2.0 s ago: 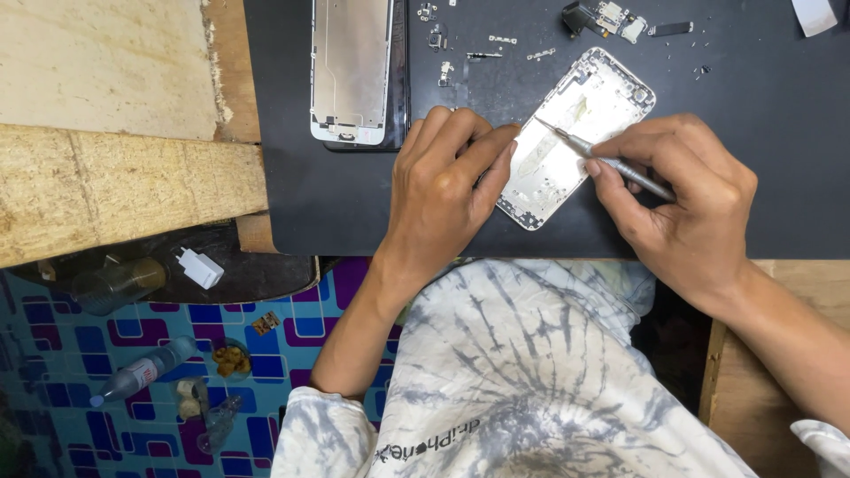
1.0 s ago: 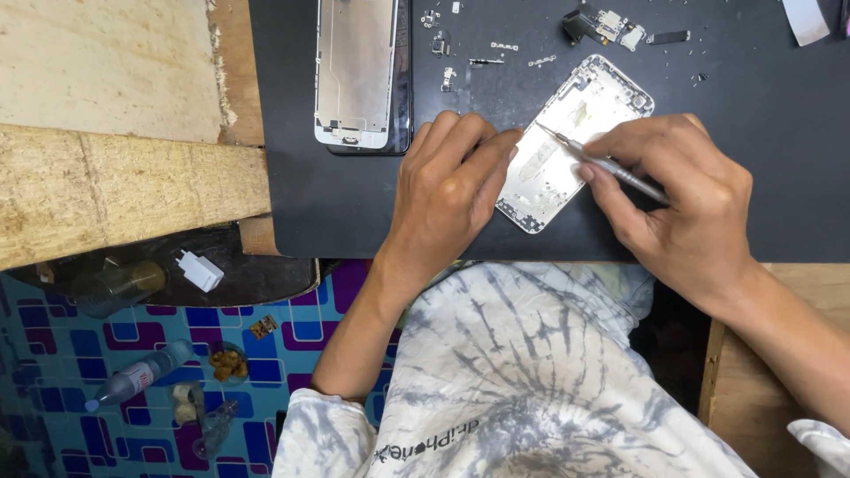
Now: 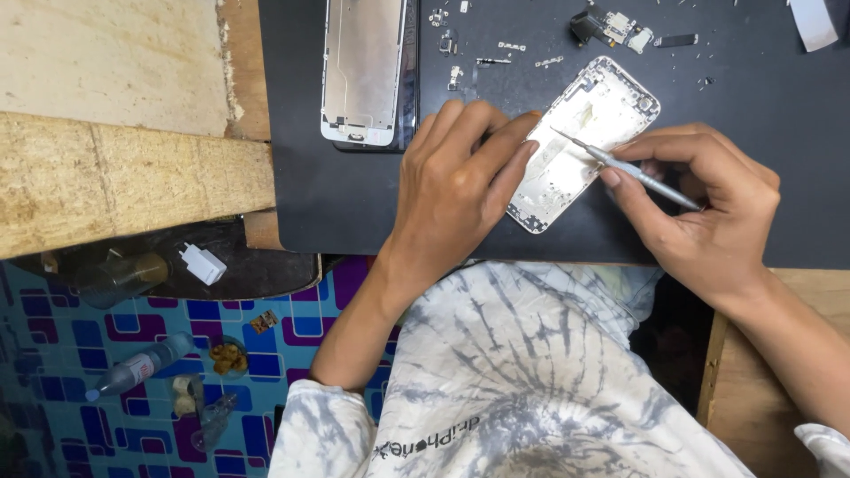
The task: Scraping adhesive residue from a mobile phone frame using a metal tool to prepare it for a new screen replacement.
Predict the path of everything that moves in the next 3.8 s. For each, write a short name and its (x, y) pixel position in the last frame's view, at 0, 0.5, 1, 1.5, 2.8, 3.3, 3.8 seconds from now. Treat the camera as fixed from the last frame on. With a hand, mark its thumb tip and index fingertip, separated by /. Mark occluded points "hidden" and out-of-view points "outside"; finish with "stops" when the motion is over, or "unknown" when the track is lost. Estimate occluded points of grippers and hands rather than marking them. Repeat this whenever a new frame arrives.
silver precision screwdriver: (624, 169) (625, 155) (607, 205) (609, 217) (603, 189) (597, 187) (596, 188)
left hand: (529, 140)/(535, 113) (536, 118)/(539, 123) (560, 69)/(551, 74) (553, 48)/(556, 83) (521, 148)/(528, 145) stops
right hand: (606, 163)/(629, 157) (633, 159)/(635, 150) (595, 189)/(592, 182) (595, 197)/(598, 196) (596, 192)/(600, 186) (585, 188)/(593, 185) (587, 190)/(594, 184)

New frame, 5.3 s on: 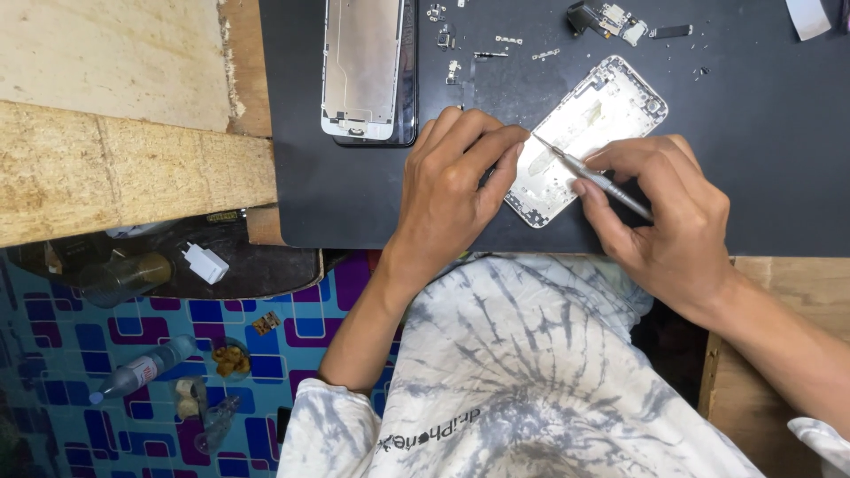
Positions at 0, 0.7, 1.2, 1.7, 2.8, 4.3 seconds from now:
silver precision screwdriver: (594, 177) (616, 178) (639, 170) (656, 155) (652, 156) (635, 163)
left hand: (517, 141)/(525, 134) (539, 134)/(540, 115) (551, 102)/(545, 109) (560, 30)/(550, 72) (565, 45)/(574, 35) (539, 78)/(532, 80)
right hand: (581, 174)/(602, 174) (598, 174)/(630, 169) (621, 164)/(652, 163) (636, 150)/(665, 149) (633, 150)/(661, 150) (616, 156)/(643, 153)

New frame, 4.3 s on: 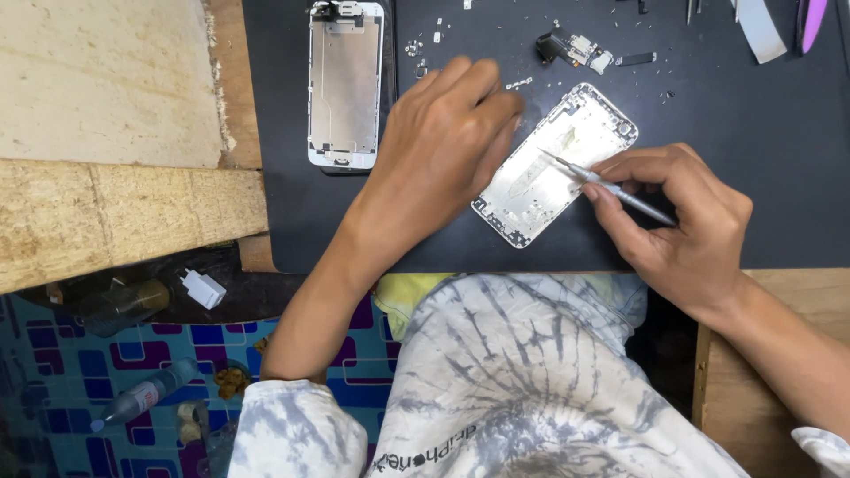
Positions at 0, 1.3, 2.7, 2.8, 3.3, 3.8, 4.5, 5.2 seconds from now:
silver precision screwdriver: (607, 187) (611, 181) (625, 185) (624, 183) (624, 186) (623, 186) (609, 173) (614, 170)
left hand: (511, 111)/(505, 113) (520, 148)/(519, 148) (537, 96)/(544, 92) (536, 93)/(545, 89) (537, 72)/(528, 96) (528, 78)/(539, 89) (511, 158)/(512, 146) (512, 155)/(520, 137)
right hand: (589, 180)/(614, 178) (590, 174)/(614, 173) (610, 174)/(639, 183) (609, 173)/(639, 183) (609, 174)/(639, 185) (606, 175)/(637, 184) (597, 165)/(617, 167) (599, 160)/(619, 165)

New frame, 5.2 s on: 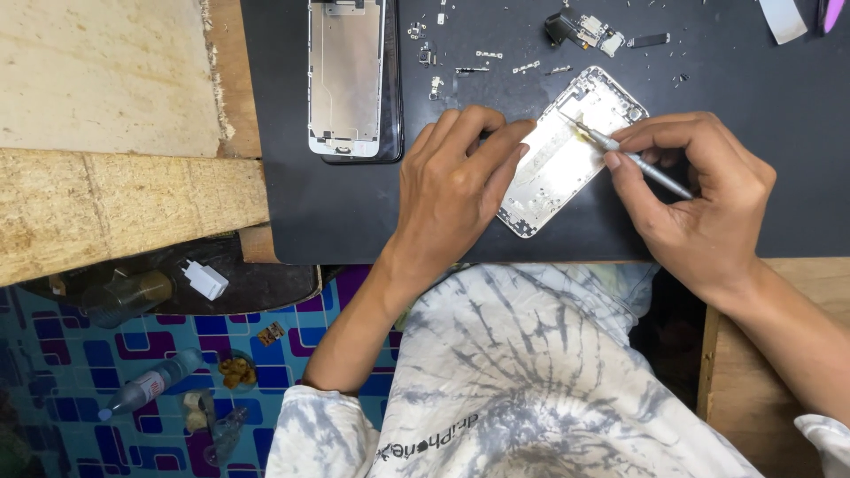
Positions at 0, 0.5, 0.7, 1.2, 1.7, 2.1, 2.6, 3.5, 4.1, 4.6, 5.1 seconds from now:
silver precision screwdriver: (626, 155) (613, 161) (612, 161) (603, 162) (605, 162) (607, 162) (611, 164) (631, 159) (606, 192) (600, 222) (599, 229)
silver phone back frame: (564, 151) (566, 150) (566, 150) (565, 152) (563, 151) (564, 152) (565, 151) (563, 152) (561, 153) (568, 162) (567, 169)
left hand: (519, 140)/(528, 121) (524, 139)/(529, 130) (524, 139)/(528, 129) (522, 141)/(533, 127) (521, 143)/(531, 128) (521, 143)/(531, 129) (521, 144)/(531, 129) (555, 117)/(556, 103) (534, 83)/(533, 82) (565, 63)/(563, 70) (557, 64)/(552, 98)
right hand: (609, 144)/(631, 150) (600, 153)/(617, 158) (596, 154)/(615, 156) (592, 156)/(606, 160) (587, 154)/(609, 155) (594, 153)/(606, 153) (594, 158)/(614, 157) (617, 151)/(640, 150) (588, 201)/(589, 174) (585, 203)/(586, 199) (586, 207)/(584, 206)

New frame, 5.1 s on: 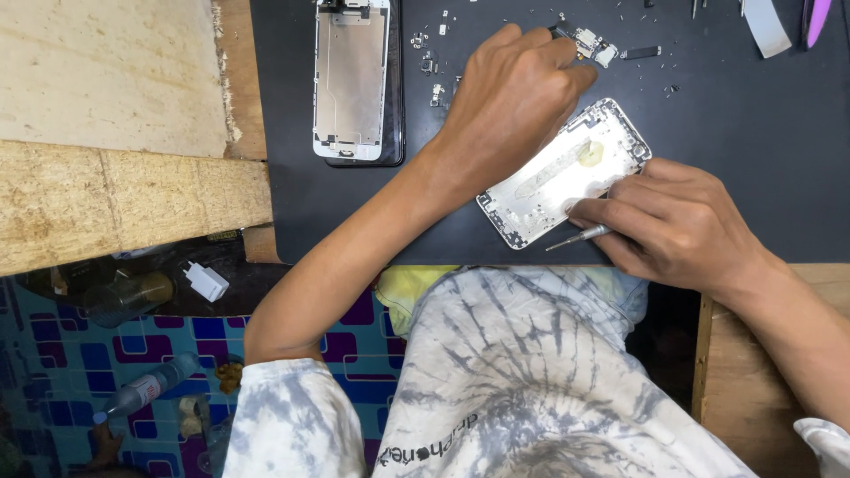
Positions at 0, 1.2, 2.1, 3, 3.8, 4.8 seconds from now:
silver precision screwdriver: (595, 231) (596, 228) (656, 151) (645, 168) stops
left hand: (555, 74)/(550, 105) (563, 68)/(555, 94) (530, 137)/(531, 137) (531, 141)/(535, 141) stops
right hand: (582, 210)/(581, 209) (577, 213)/(578, 210) (655, 152)/(659, 135) (651, 164)/(646, 170) stops

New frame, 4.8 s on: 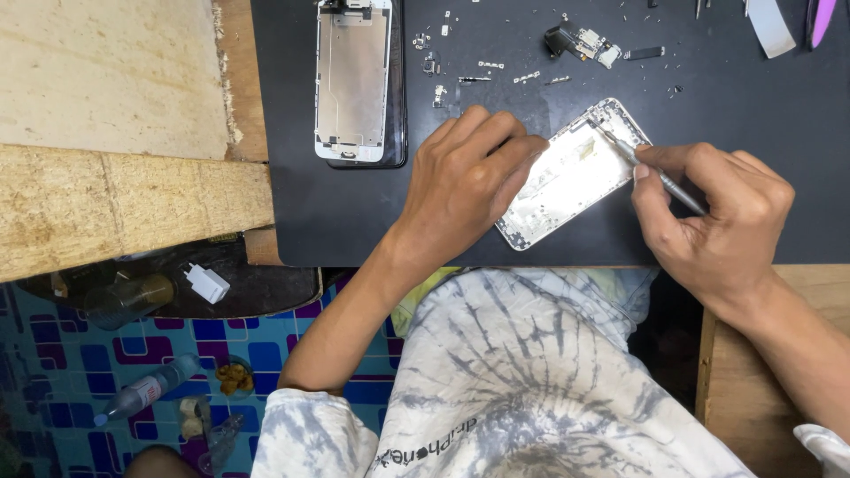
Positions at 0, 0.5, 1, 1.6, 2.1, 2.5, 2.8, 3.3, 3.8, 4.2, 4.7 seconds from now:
silver precision screwdriver: (645, 166) (644, 165) (644, 166) (642, 163) (639, 164) (643, 163) (647, 163) (645, 163) (654, 164) (664, 163) (662, 160)
left hand: (535, 144)/(539, 144) (536, 143)/(540, 142) (534, 146)/(538, 142) (534, 144)/(540, 143) (538, 145)/(557, 133) (544, 147)/(555, 140) (542, 147)/(556, 137) (544, 147)/(558, 137) (533, 148)/(557, 127) (576, 110)/(585, 96) (591, 97)/(575, 104)
right hand: (653, 162)/(650, 167) (651, 164)/(649, 166) (652, 163)/(650, 168) (652, 153)/(653, 161) (632, 158)/(646, 164) (637, 149)/(654, 146) (645, 146)/(653, 139) (637, 148)/(648, 148) (636, 149)/(658, 153) (645, 144)/(671, 145) (643, 144)/(671, 144)

